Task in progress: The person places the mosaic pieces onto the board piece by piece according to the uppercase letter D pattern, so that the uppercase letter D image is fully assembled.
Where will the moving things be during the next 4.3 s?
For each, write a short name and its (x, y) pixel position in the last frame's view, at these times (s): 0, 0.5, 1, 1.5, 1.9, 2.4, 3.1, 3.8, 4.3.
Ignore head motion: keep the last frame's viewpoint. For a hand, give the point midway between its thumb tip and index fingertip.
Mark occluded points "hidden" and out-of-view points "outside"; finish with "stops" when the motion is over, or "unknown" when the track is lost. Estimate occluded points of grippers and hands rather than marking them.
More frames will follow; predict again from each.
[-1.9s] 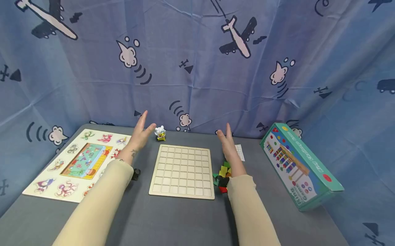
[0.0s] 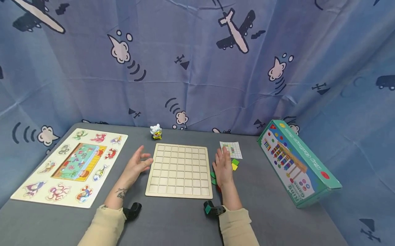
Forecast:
light green square tile: (236, 162) (236, 162) (236, 162) (236, 162) (236, 162) (235, 163) (232, 164) (209, 138) (178, 145)
left hand: (155, 151) (161, 165) (161, 175) (159, 179) stops
right hand: (231, 148) (232, 148) (241, 148) (249, 154) (249, 157) (244, 159) (240, 163) (215, 139) (185, 145)

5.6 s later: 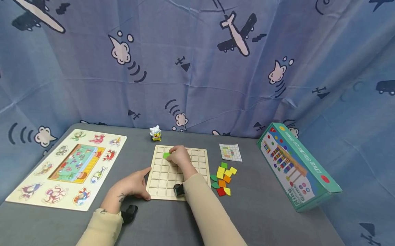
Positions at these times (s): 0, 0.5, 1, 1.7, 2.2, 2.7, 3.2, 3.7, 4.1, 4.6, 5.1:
light green square tile: (224, 165) (224, 165) (224, 165) (224, 165) (225, 163) (208, 145) (182, 145) (176, 155) stops
right hand: (175, 155) (195, 143) (227, 150) (233, 165) (233, 165) (215, 147) (190, 147) (184, 154) (183, 155) (182, 152) (216, 145)

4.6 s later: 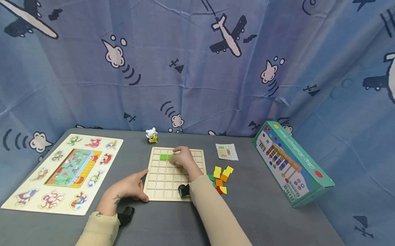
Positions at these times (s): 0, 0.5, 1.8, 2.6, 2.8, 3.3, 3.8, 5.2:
yellow square tile: (230, 169) (230, 169) (230, 169) (229, 169) (229, 169) (224, 154) (201, 146) (178, 157)
right hand: (178, 153) (211, 145) (238, 168) (238, 171) (237, 171) (230, 156) (208, 147) (187, 156)

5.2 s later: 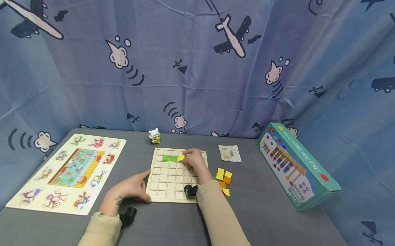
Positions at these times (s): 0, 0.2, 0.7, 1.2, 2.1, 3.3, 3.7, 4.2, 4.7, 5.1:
dark green quarter-circle tile: (213, 179) (213, 179) (213, 179) (213, 179) (213, 179) (213, 179) (213, 179) (217, 177) (211, 165) (197, 161)
right hand: (189, 157) (189, 158) (188, 158) (193, 156) (219, 162) (219, 180) (222, 180) (226, 177) (217, 163) (203, 158)

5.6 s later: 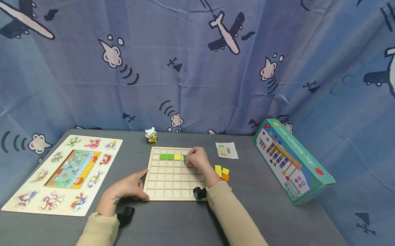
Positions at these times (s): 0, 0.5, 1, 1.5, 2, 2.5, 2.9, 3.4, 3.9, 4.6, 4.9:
red square tile: (218, 191) (218, 191) (218, 191) (218, 191) (218, 191) (218, 191) (218, 191) (218, 191) (219, 190) (213, 171) (204, 163)
right hand: (194, 158) (194, 163) (194, 163) (194, 163) (201, 152) (224, 166) (227, 179) (227, 192) (227, 192) (220, 174) (211, 166)

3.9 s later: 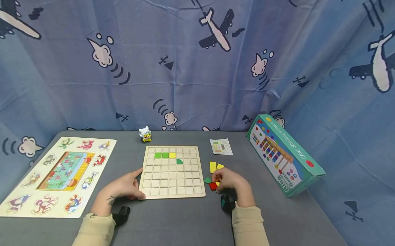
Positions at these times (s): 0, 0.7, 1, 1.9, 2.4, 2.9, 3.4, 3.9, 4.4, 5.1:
red square tile: (214, 186) (207, 167) (198, 160) (179, 164) (181, 167) stops
right hand: (222, 187) (214, 170) (205, 163) (188, 165) (189, 167) (189, 168) (193, 161) (210, 161) (213, 174) (214, 180)

